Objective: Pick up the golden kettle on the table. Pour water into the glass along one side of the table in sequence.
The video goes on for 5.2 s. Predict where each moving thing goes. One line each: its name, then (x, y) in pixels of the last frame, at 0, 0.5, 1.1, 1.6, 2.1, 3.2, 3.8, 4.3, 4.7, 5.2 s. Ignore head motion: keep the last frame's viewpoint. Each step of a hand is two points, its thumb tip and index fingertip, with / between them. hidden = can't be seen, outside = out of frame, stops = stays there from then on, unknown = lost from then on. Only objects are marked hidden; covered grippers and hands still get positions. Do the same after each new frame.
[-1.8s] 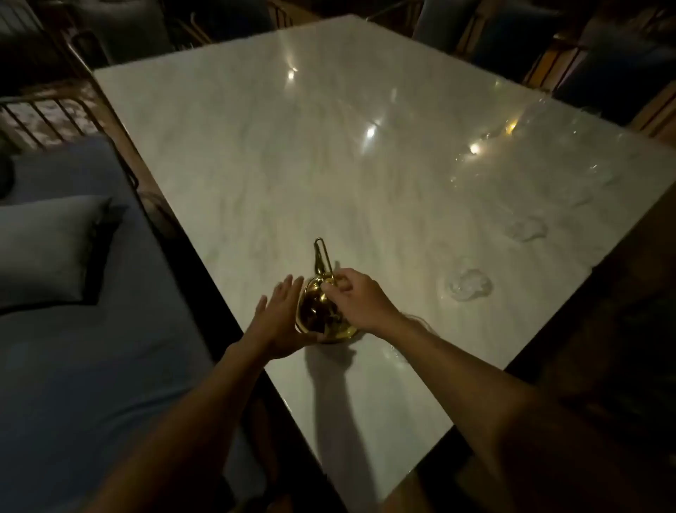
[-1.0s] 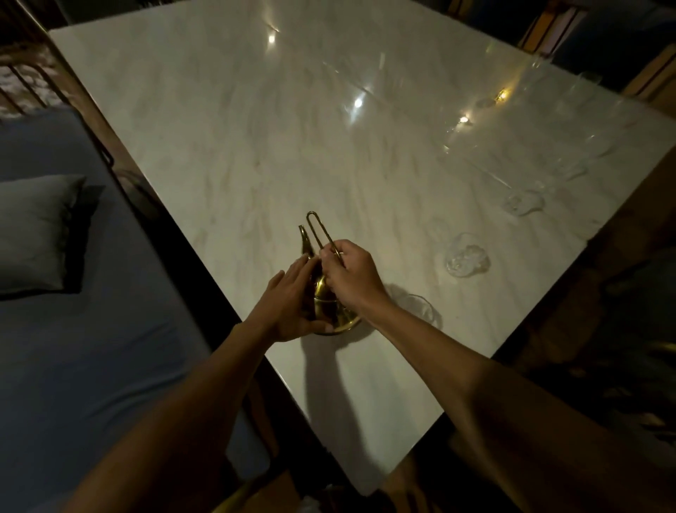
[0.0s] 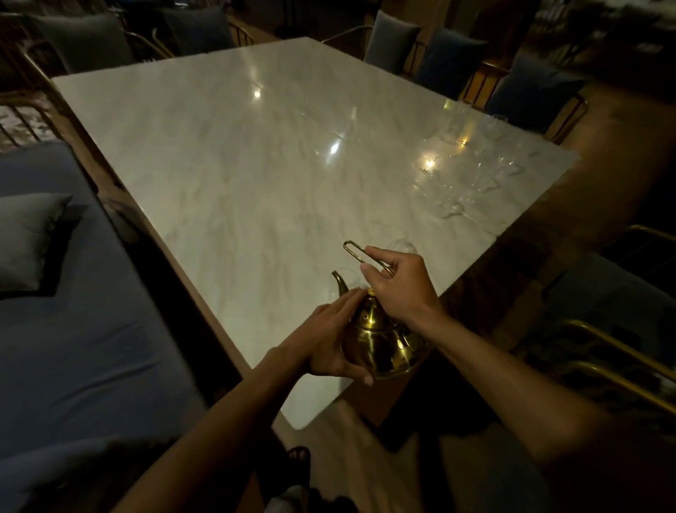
golden kettle: (382, 336) (401, 333) (399, 328) (405, 327) (408, 327) (411, 327) (413, 327) (417, 327) (442, 306) (446, 272)
left hand: (376, 382)/(370, 287) (392, 372)/(394, 290) (392, 364)/(390, 289) (399, 364)/(395, 289) (402, 363)/(398, 289) (406, 364)/(399, 287) (406, 365)/(402, 288) (410, 366)/(398, 282) (428, 344)/(424, 262) (440, 302)/(435, 240)
right hand: (365, 263)/(366, 245) (381, 262)/(382, 249) (376, 260)/(377, 249) (379, 259)/(379, 248) (380, 259)/(381, 248) (382, 259)/(382, 247) (384, 259)/(383, 247) (403, 261)/(405, 246) (432, 235)/(435, 224) (434, 209)/(437, 202)

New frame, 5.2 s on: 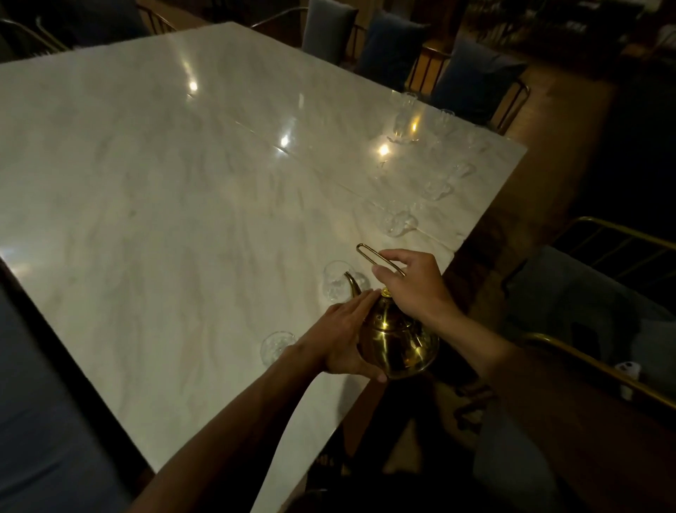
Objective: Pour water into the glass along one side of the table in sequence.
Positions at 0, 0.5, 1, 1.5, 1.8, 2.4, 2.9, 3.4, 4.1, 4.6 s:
golden kettle: (395, 337) (398, 322) (406, 314) (408, 312) (410, 310) (412, 308) (413, 309) (417, 309) stops
left hand: (391, 376)/(381, 288) (395, 360)/(385, 283) (404, 350)/(389, 278) (407, 349)/(389, 275) (409, 346)/(391, 273) (414, 344)/(393, 271) (414, 345)/(394, 272) (417, 345)/(397, 270) stops
right hand: (373, 263)/(377, 248) (366, 253)/(370, 243) (369, 247)/(371, 237) (369, 247)/(367, 234) (369, 246)/(370, 233) (371, 245)/(371, 231) (371, 245)/(371, 231) (375, 244)/(375, 230) (378, 243)/(376, 228) (399, 241)/(396, 227)

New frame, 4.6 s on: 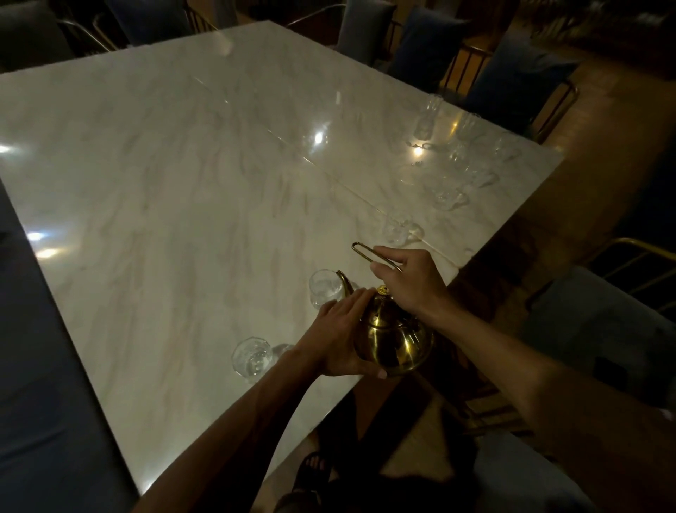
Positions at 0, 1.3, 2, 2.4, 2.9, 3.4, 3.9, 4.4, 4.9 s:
golden kettle: (392, 334) (470, 247) (464, 233) (467, 232) stops
left hand: (389, 374)/(375, 286) (471, 273)/(456, 217) (465, 261)/(446, 213) (467, 258)/(448, 210) (466, 256)/(449, 207) (469, 256)/(454, 205) (468, 258)/(455, 205) stops
right hand: (373, 262)/(375, 246) (453, 189)/(452, 179) (435, 181)/(433, 174) (436, 180)/(433, 174) stops

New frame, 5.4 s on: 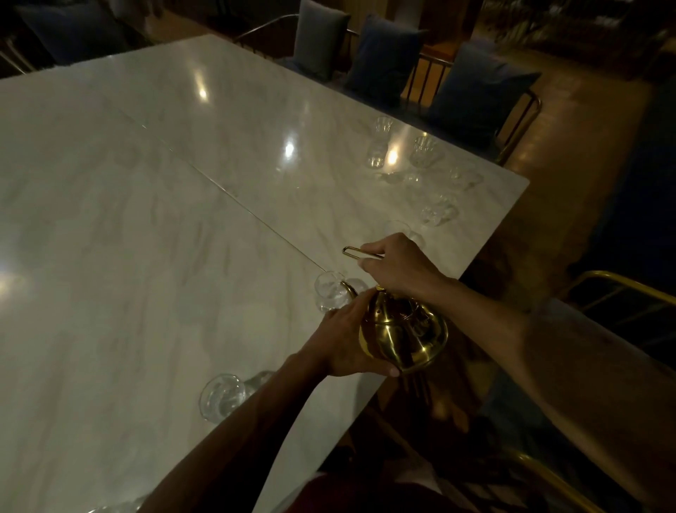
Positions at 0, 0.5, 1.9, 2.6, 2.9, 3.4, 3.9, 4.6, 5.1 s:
golden kettle: (401, 331) (412, 321) (470, 234) (475, 235) (474, 235) (475, 235) (474, 237) (474, 239) (509, 234)
left hand: (401, 370)/(386, 289) (406, 362)/(396, 278) (471, 264)/(446, 212) (474, 267)/(450, 215) (469, 270)/(452, 214) (472, 268)/(453, 213) (466, 271)/(449, 215) (472, 269)/(452, 218) (508, 266)/(488, 211)
right hand: (361, 256)/(361, 241) (397, 249)/(397, 233) (434, 181)/(424, 178) (438, 185)/(426, 186) (438, 185)/(428, 190) (438, 185)/(430, 190) (440, 186)/(432, 192) (453, 185)/(444, 174) (501, 176)/(495, 175)

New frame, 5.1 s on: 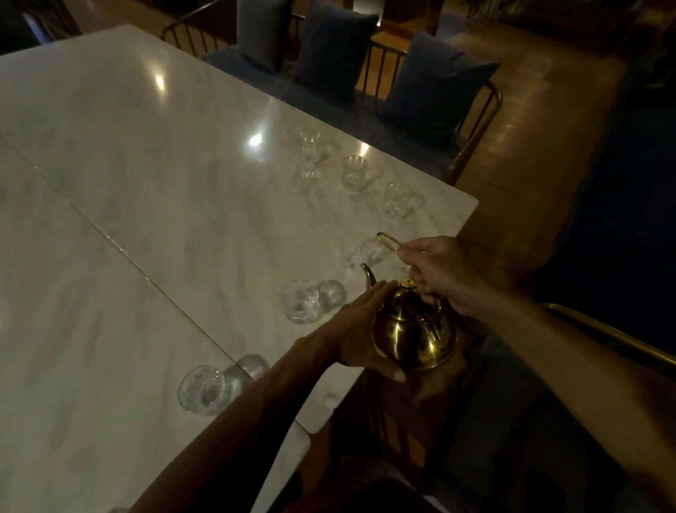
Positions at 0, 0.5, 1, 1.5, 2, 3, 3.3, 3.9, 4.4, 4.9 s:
golden kettle: (412, 328) (434, 286) (423, 265) (425, 260) (426, 256) (427, 253) (428, 254) (430, 256) (430, 262) (451, 249)
left hand: (408, 375)/(399, 281) (426, 328)/(416, 249) (422, 302)/(402, 236) (419, 298)/(406, 234) (422, 290)/(405, 228) (420, 285)/(403, 228) (432, 283)/(408, 227) (424, 291)/(411, 229) (432, 298)/(410, 232) (449, 287)/(434, 217)
right hand: (399, 252)/(392, 251) (409, 222)/(401, 223) (382, 207)/(387, 210) (381, 204)/(387, 208) (378, 202)/(383, 206) (382, 199)/(384, 205) (384, 201)/(387, 206) (388, 198)/(392, 205) (402, 197)/(396, 196) (436, 179)/(434, 172)

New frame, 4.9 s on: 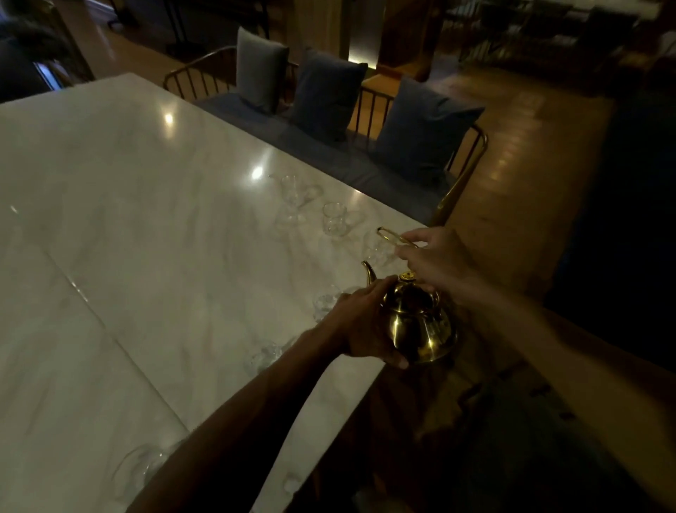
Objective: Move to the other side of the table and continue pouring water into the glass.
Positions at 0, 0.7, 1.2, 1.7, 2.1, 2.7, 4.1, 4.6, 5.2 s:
golden kettle: (416, 320) (448, 258) (444, 245) (444, 240) (446, 237) (446, 235) (452, 232) (455, 227) (425, 181)
left hand: (413, 365)/(401, 280) (445, 291)/(424, 234) (440, 275)/(419, 226) (441, 267)/(418, 224) (437, 264)/(415, 223) (441, 262)/(417, 222) (460, 258)/(428, 213) (461, 253)/(428, 206) (437, 200)/(399, 165)
right hand: (397, 246)/(397, 237) (413, 201)/(406, 192) (406, 200)/(398, 193) (400, 198)/(393, 195) (402, 195)/(397, 197) (402, 194)/(398, 195) (411, 190)/(402, 188) (420, 174)/(415, 172) (380, 144)/(371, 142)

